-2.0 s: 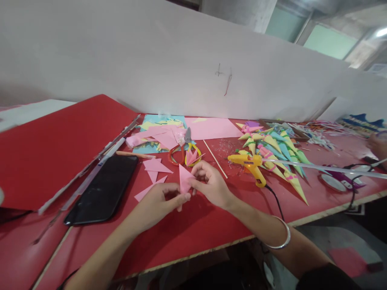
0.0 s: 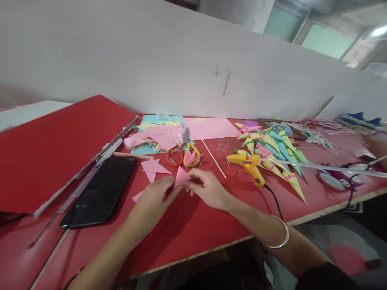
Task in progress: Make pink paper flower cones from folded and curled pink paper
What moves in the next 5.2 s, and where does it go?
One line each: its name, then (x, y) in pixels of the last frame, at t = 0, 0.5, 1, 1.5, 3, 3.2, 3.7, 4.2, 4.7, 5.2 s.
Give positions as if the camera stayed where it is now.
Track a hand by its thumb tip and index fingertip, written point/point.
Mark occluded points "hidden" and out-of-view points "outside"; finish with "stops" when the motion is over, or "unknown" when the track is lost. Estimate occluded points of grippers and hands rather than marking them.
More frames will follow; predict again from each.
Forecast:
folded pink paper triangle: (181, 177) (179, 175) (182, 176) (190, 181) (176, 181) (172, 182) (181, 187) (180, 187) (181, 184) (177, 187)
left hand: (181, 186)/(176, 194) (178, 184)/(168, 196) (178, 186)/(170, 195) (176, 192)/(173, 200) (177, 188)/(179, 174) (175, 188)/(178, 172) (177, 192)/(185, 187) (177, 192)/(186, 187) (180, 190)/(187, 183) (178, 192)/(186, 186)
right hand: (185, 184)/(187, 187) (187, 179)/(184, 190) (188, 181)/(185, 187) (182, 187)/(187, 191) (189, 174)/(184, 164) (202, 203)/(198, 186) (239, 229)/(228, 211) (242, 229)/(231, 211) (245, 228)/(232, 211) (243, 223)/(229, 215)

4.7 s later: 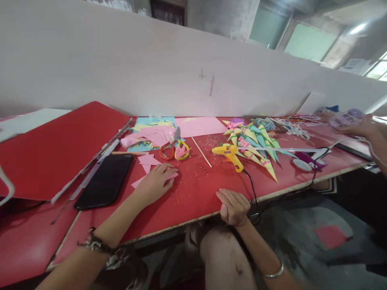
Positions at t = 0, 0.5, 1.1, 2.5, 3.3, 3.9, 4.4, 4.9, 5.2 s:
folded pink paper triangle: (172, 175) (169, 177) (166, 184) (178, 176) (177, 176) (180, 173) (174, 170) (173, 169) (171, 169)
thin wooden stick: (202, 152) (202, 152) (202, 152) (202, 152) (202, 152) (202, 152) (202, 152) (203, 161) (201, 164)
left hand: (172, 179)/(178, 174) (170, 181)/(177, 177) (165, 185)/(173, 179) (176, 175)/(175, 175) (176, 171)/(180, 175) (178, 171)/(184, 179) (175, 174)/(171, 189) (173, 173)/(170, 187) (172, 174)/(169, 186)
right hand: (224, 204)/(214, 193) (221, 200)/(213, 196) (194, 184)/(190, 189) (185, 181)/(179, 166) (179, 185)/(176, 173) (184, 179)/(182, 179) (201, 172)/(195, 163) (208, 171)/(204, 166) (209, 176)/(207, 169)

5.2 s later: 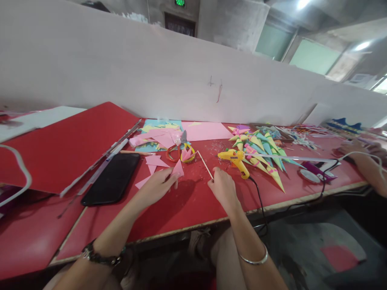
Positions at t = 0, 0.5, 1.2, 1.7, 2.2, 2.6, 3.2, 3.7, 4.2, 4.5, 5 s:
folded pink paper triangle: (178, 170) (165, 161) (168, 167) (179, 174) (185, 178) (189, 174) (190, 177) (191, 176) (189, 180) stops
thin wooden stick: (207, 168) (207, 160) (192, 177) (203, 188) (203, 183) (203, 181) (204, 182) (202, 182) (203, 184) (206, 186) (207, 186)
left hand: (179, 175)/(175, 187) (167, 167)/(157, 177) (174, 171)/(163, 179) (181, 180)/(171, 188) (177, 184)/(182, 185) (181, 182)/(182, 180) (182, 183)/(183, 193) (184, 180)/(180, 193) (182, 181)/(172, 197) stops
right hand: (214, 180)/(212, 173) (206, 176)/(205, 176) (203, 178)/(200, 179) (185, 186)/(184, 178) (184, 185)/(183, 188) (189, 181)/(186, 179) (190, 182)/(186, 181) (189, 182)/(185, 181) (186, 184)/(186, 187) (185, 187)/(186, 188) (184, 186)/(182, 185)

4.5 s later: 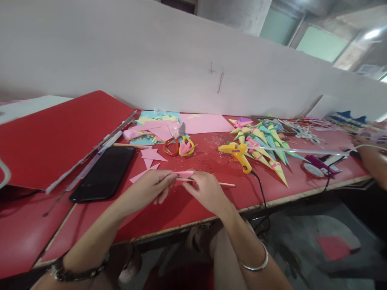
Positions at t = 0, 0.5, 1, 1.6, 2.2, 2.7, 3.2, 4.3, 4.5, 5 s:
left hand: (179, 176)/(168, 193) (179, 175)/(169, 192) (178, 185)/(175, 185) (179, 180)/(173, 177) (180, 178)/(167, 194) (178, 174)/(168, 191) (178, 172)/(169, 190) (177, 176)/(171, 186) (174, 172)/(163, 190) (174, 170)/(162, 195)
right hand: (183, 183)/(183, 183) (181, 182)/(179, 181) (184, 181)/(186, 195) (186, 179)/(187, 194) (184, 181)/(176, 184) (185, 181)/(174, 180) (186, 181)/(177, 177) (185, 181)/(174, 180) stops

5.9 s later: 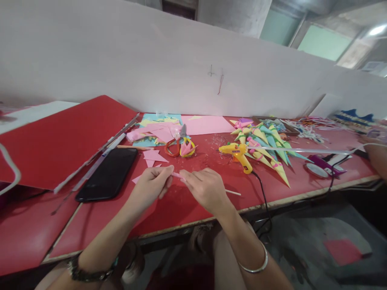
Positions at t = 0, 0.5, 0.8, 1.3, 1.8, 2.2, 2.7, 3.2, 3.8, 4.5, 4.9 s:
folded pink paper triangle: (178, 176) (181, 177) (179, 173) (179, 173) (180, 175) (177, 177) (180, 177) (173, 176) (172, 171) (171, 166) (171, 166)
folded pink paper triangle: (186, 148) (186, 148) (186, 148) (186, 148) (186, 148) (186, 148) (186, 148) (186, 148) (186, 148) (186, 145) (190, 161)
thin wooden stick: (207, 184) (203, 183) (209, 182) (210, 180) (209, 183) (208, 183) (207, 184) (213, 182) (214, 182) (213, 180) (203, 171)
left hand: (173, 166)/(168, 189) (175, 171)/(166, 187) (175, 166)/(166, 186) (177, 169)/(170, 184) (179, 171)/(168, 189) (178, 170)/(168, 189) (177, 170)/(167, 187) (170, 171)/(162, 178) (184, 156)/(178, 151) (181, 148)/(179, 152) (182, 166)/(179, 167)
right hand: (183, 178)/(179, 174) (183, 181)/(177, 179) (183, 178)/(181, 173) (183, 177)/(181, 174) (182, 180)/(181, 181) (180, 180)/(180, 182) (180, 181)/(180, 178) (198, 177)/(195, 176) (199, 177)/(195, 172) (195, 175)/(195, 173) (195, 168)/(194, 156)

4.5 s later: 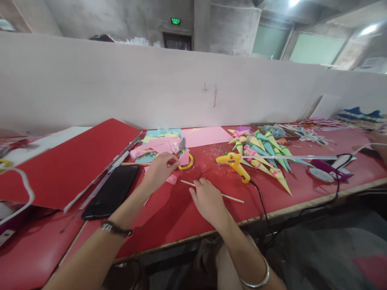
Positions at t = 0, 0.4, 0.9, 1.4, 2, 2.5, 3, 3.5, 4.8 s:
folded pink paper triangle: (184, 159) (187, 175) (189, 182) (187, 181) (187, 182) (186, 186) (188, 196) (187, 196) (182, 199)
thin wooden stick: (212, 192) (200, 184) (200, 184) (199, 188) (200, 189) (196, 191) (199, 195) (204, 197) (210, 198)
left hand: (179, 162)/(178, 166) (178, 180)/(177, 182) (187, 194)/(188, 188) (181, 193)/(186, 195) (182, 191)/(185, 199) (180, 193)/(179, 207) (179, 195)/(174, 213) (175, 189)/(171, 212) (174, 188)/(164, 208)
right hand: (194, 187)/(194, 186) (192, 181)/(191, 169) (191, 180)/(191, 189) (187, 184)/(190, 192) (185, 186)/(191, 195) (185, 193)/(180, 191) (182, 198)/(174, 196) (180, 200)/(175, 196) (185, 196)/(178, 195)

